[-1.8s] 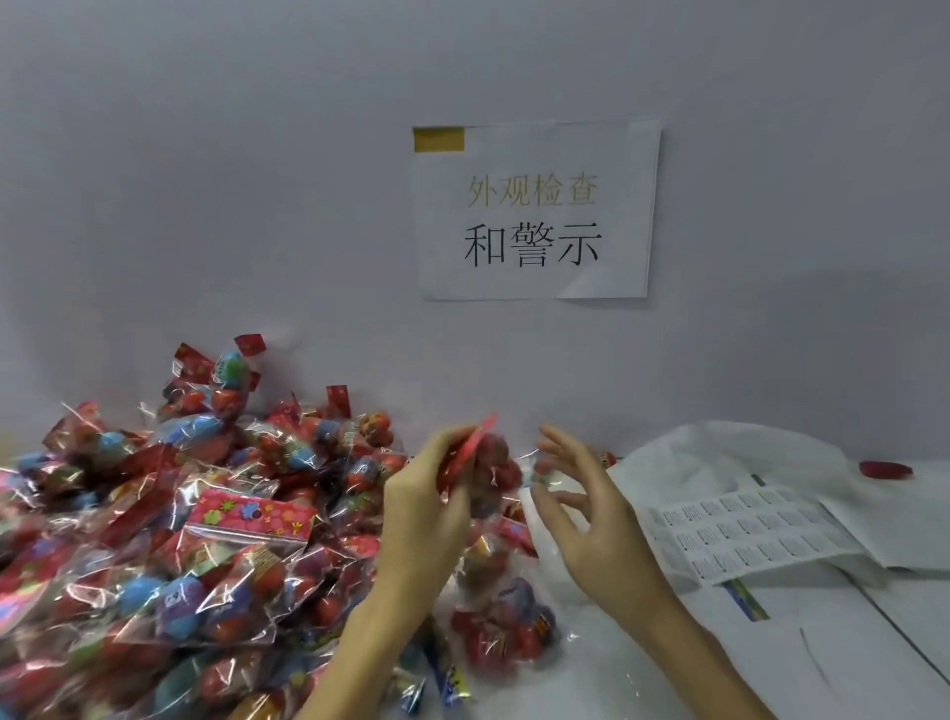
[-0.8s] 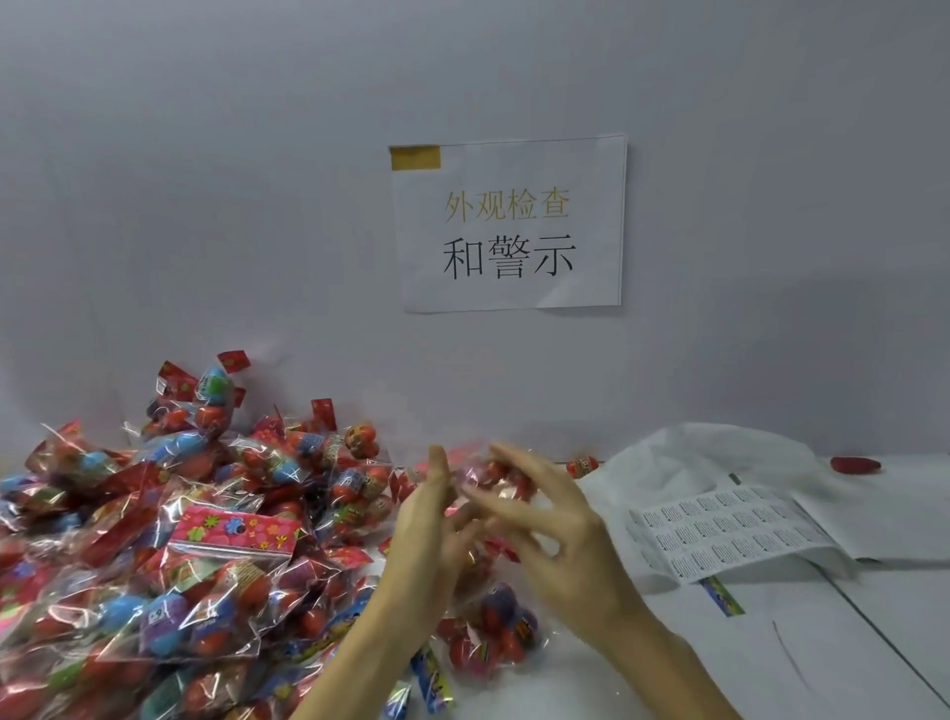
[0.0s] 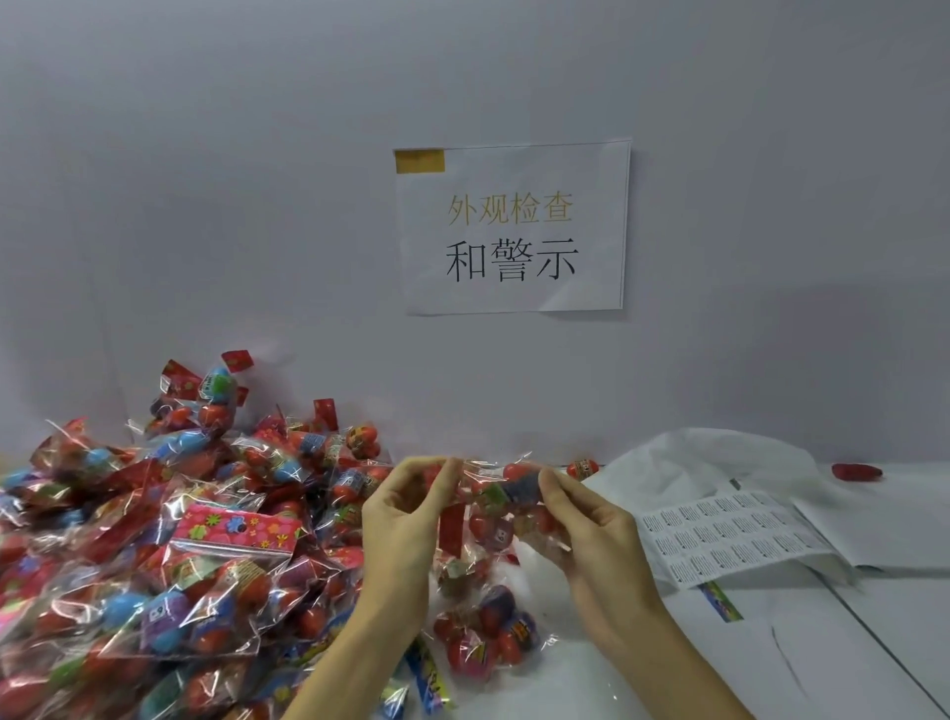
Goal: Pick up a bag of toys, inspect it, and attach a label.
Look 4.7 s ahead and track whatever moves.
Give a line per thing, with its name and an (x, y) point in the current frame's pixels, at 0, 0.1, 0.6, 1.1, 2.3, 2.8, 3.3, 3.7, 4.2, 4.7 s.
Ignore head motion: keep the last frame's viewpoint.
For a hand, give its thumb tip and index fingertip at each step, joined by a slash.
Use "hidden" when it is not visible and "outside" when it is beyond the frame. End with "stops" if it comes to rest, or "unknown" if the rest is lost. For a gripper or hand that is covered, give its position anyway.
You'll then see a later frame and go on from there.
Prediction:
toy egg bag with red header: (497, 505) (501, 507) (502, 538) (515, 503) (492, 513) (494, 483) (495, 520) (501, 492) (478, 470) (472, 479)
left hand: (458, 465)/(459, 468) (459, 466)/(461, 471) (475, 471)/(492, 489) (457, 462)/(506, 473) (482, 483)/(481, 477) (489, 502)/(488, 469) (474, 478)/(469, 494) (491, 471)/(505, 488) (476, 496)/(479, 458) (493, 503)/(471, 469)
right hand: (537, 481)/(522, 473) (544, 477)/(524, 471) (537, 475)/(511, 506) (489, 514)/(501, 472) (523, 485)/(513, 472) (577, 453)/(531, 468) (530, 488)/(518, 494) (502, 514)/(507, 482) (523, 509)/(523, 474) (564, 477)/(558, 476)

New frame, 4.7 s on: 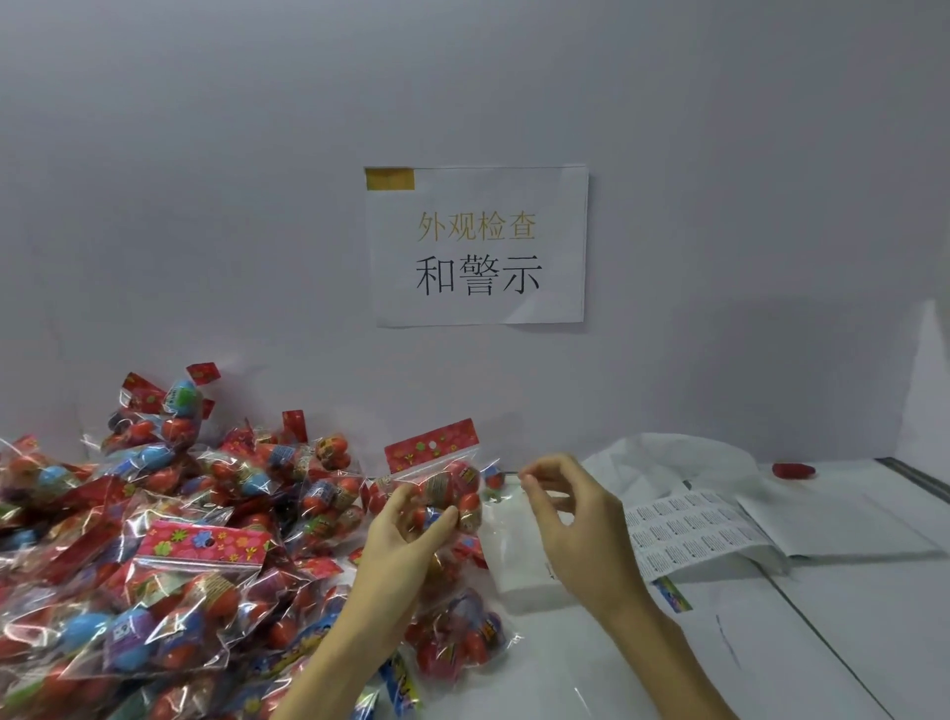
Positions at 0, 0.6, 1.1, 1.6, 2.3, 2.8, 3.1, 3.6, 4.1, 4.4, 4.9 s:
toy egg bag with red header: (441, 487) (437, 491) (477, 508) (476, 501) (476, 506) (477, 511) (480, 513) (472, 510) (444, 491) (428, 475) (473, 486)
white label sheet: (646, 539) (638, 534) (653, 530) (653, 540) (651, 543) (646, 552) (650, 555) (648, 556) (663, 552) stops
small white label: hidden (537, 561) (521, 550) (504, 536) (509, 540) (503, 556) (508, 556) (513, 547) (564, 488) (559, 488) (533, 499)
left hand: (462, 510)/(440, 477) (450, 521)/(418, 440) (513, 570)/(502, 529) (486, 550)/(495, 526) (482, 557)/(495, 526) (498, 572)/(501, 552) (497, 572)/(507, 540) (488, 553)/(497, 537) (516, 591)/(485, 501) (453, 490)/(455, 467) (502, 511)/(481, 454)
right hand: (528, 482)/(523, 482) (561, 575)/(550, 520) (546, 541)/(527, 523) (520, 542)/(525, 525) (525, 531)/(521, 514) (516, 549)/(512, 545) (519, 547)/(514, 543) (517, 542)/(511, 531) (572, 490)/(568, 487) (568, 502)/(554, 486) (547, 497)/(538, 496)

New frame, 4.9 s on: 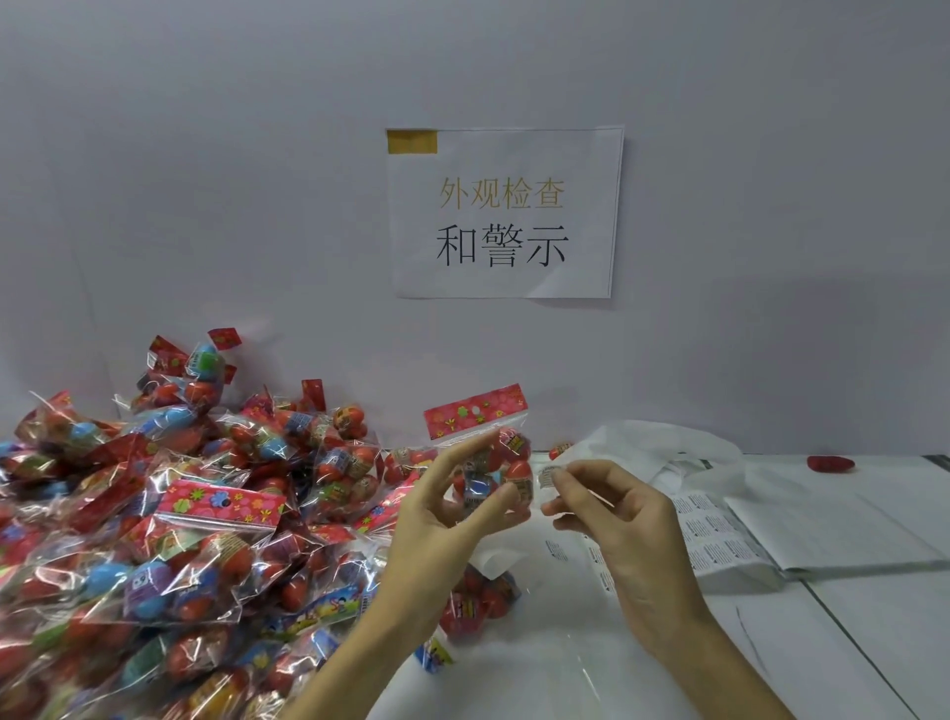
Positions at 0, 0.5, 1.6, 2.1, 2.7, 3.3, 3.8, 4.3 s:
toy egg bag with red header: (485, 460) (488, 465) (487, 468) (501, 461) (490, 517) (504, 464) (541, 525) (532, 511)
small white label: (546, 477) (532, 494) (524, 499) (534, 501) (534, 522) (519, 538) (507, 551) (498, 545)
left hand: (514, 487)/(495, 429) (513, 490)/(507, 444) (519, 498)/(505, 445) (533, 499)/(465, 405) (468, 460)/(480, 464) (496, 478)/(483, 435) (487, 468)/(522, 480) (473, 471)/(501, 466)
right hand: (561, 475)/(553, 474) (544, 490)/(548, 495) (541, 492)/(572, 458) (544, 481)/(521, 502) (560, 483)/(534, 506) (553, 476)/(541, 463) (578, 469)/(560, 475) (555, 473)/(531, 475)

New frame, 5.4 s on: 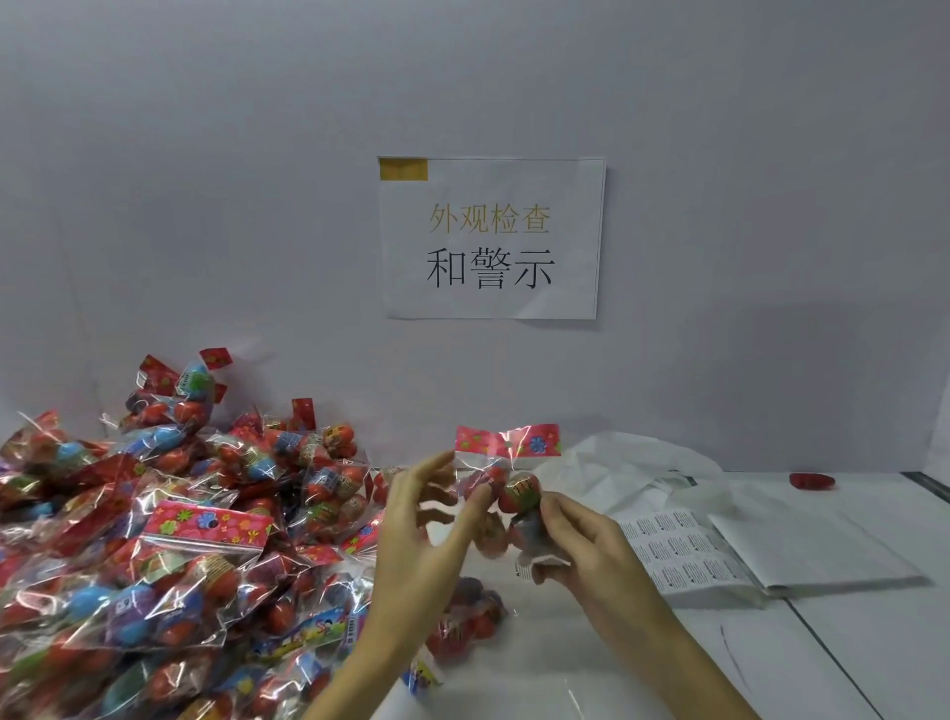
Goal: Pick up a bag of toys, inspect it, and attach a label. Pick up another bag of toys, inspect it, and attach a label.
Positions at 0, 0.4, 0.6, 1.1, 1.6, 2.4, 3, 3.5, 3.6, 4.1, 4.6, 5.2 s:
toy egg bag with red header: (506, 497) (516, 519) (814, 359) hidden hidden hidden hidden hidden hidden hidden hidden hidden
toy egg bag with blue header: (465, 621) (465, 621) (465, 621) (450, 628) (477, 553) (509, 540) (497, 572) (485, 547) (490, 545) (491, 536) (508, 532) (498, 524)
left hand: (487, 490)/(463, 456) (490, 495)/(499, 490) (450, 492)/(444, 472) (501, 604)/(451, 576) (491, 587)/(493, 487) (468, 497)/(483, 496) (475, 498)/(486, 504) (486, 499)/(460, 473) (485, 501)/(473, 482) (464, 487)/(477, 484) (464, 490)/(451, 466) (452, 468)/(466, 442)
right hand: (538, 497)/(507, 508) (516, 526)/(511, 545) (799, 420)/(718, 384) (560, 503)/(525, 499) (555, 484)/(522, 491) (560, 485)/(520, 494) (545, 505)/(522, 544) (547, 559)/(493, 522) (541, 548)/(516, 469) (552, 492)/(518, 488) (539, 507)/(533, 504) (538, 522)/(506, 493)

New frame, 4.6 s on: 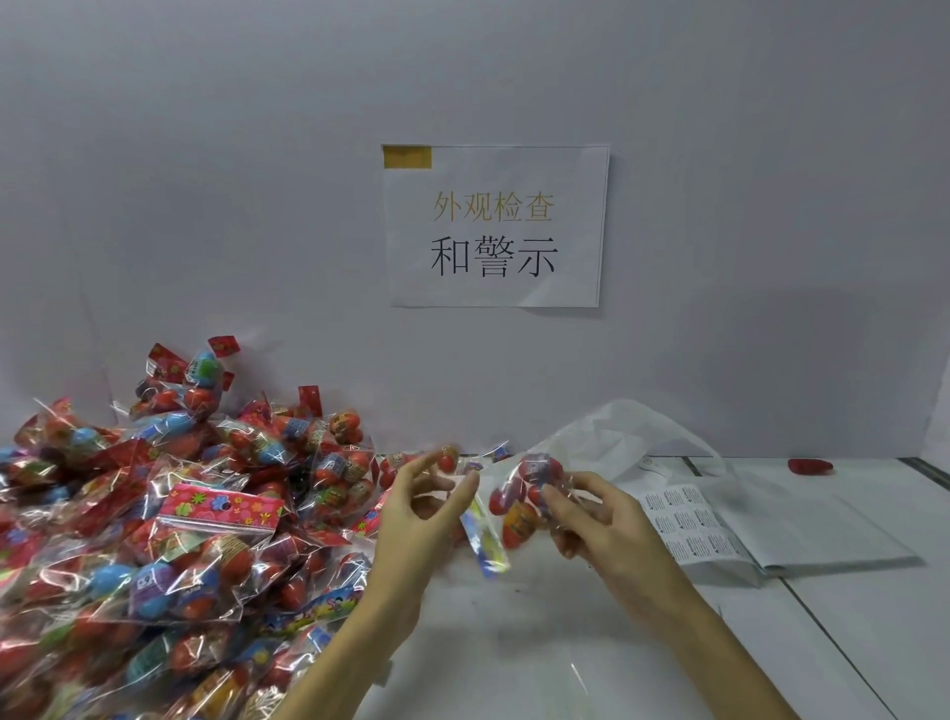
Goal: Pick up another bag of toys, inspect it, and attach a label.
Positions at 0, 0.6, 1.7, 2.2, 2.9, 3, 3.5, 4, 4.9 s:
toy egg bag with blue header: (514, 508) (505, 500) (527, 527) (534, 535) (528, 484) (524, 485) (500, 484) (475, 467) (491, 483)
white label sheet: (662, 526) (662, 526) (662, 526) (662, 526) (662, 526) (662, 526) (662, 526) (639, 535) (632, 540)
small white label: (536, 537) (536, 537) (536, 537) (536, 537) (536, 537) (536, 537) (536, 537) (536, 537) (518, 518)
left hand: (470, 473)/(456, 450) (459, 450)/(471, 426) (522, 553)/(518, 503) (493, 491)/(515, 505) (505, 489)/(514, 490) (501, 494)/(512, 489) (496, 489)/(474, 468) (476, 501)/(487, 491) (486, 542)/(498, 502)
right hand: (542, 488)/(536, 486) (541, 503)/(510, 475) (537, 493)/(541, 436) (565, 469)/(539, 477) (541, 498)/(540, 471) (546, 500)/(540, 472) (535, 513)/(532, 479) (574, 527)/(549, 484) (527, 521)/(521, 521)

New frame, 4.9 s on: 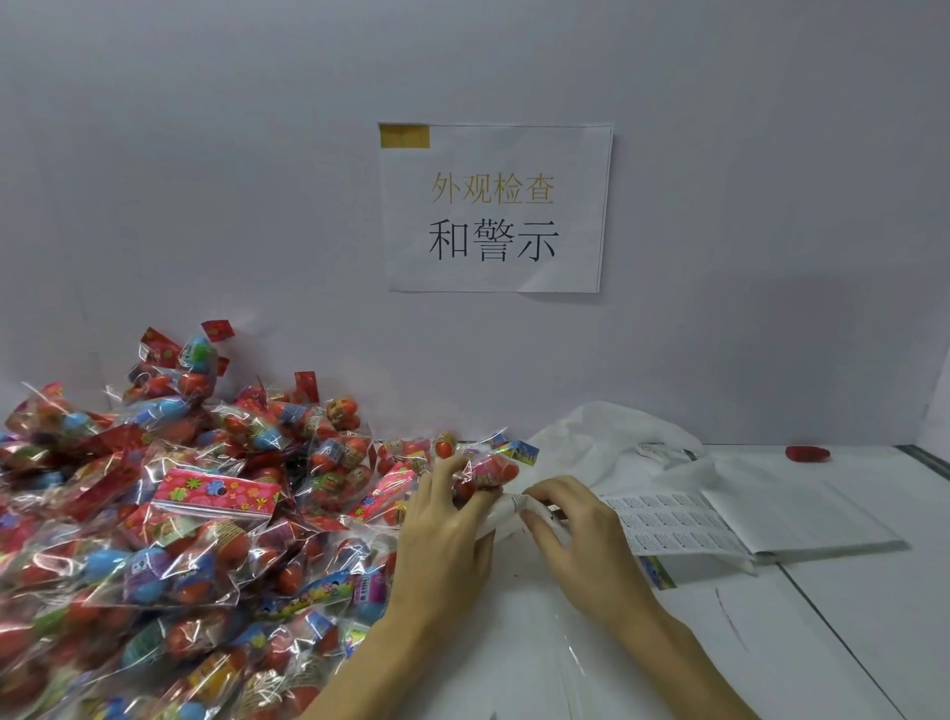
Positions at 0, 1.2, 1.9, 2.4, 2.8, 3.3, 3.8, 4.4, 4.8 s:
toy egg bag with blue header: (490, 469) (496, 473) (507, 484) (501, 480) (505, 483) (517, 500) (495, 483) (479, 468) (456, 456)
white label sheet: (635, 524) (638, 526) (638, 534) (641, 534) (637, 530) (637, 536) (644, 526) (661, 522) (661, 522)
small white label: (518, 503) (521, 508) (515, 529) (517, 522) (516, 532) (517, 548) (516, 531) (570, 457) (549, 474)
left hand: (484, 528)/(497, 488) (471, 535)/(499, 491) (483, 533)/(505, 500) (471, 541)/(499, 501) (483, 543)/(504, 506) (488, 564)/(511, 526) (483, 541)/(500, 505) (491, 549)/(504, 477) (476, 483)/(465, 441)
right hand: (526, 507)/(519, 507) (519, 514)/(527, 515) (519, 523)/(520, 522) (518, 521)/(534, 523) (521, 524)/(523, 523) (518, 544)/(534, 555) (516, 526)/(531, 532) (575, 460)/(576, 455) (557, 480)/(547, 469)

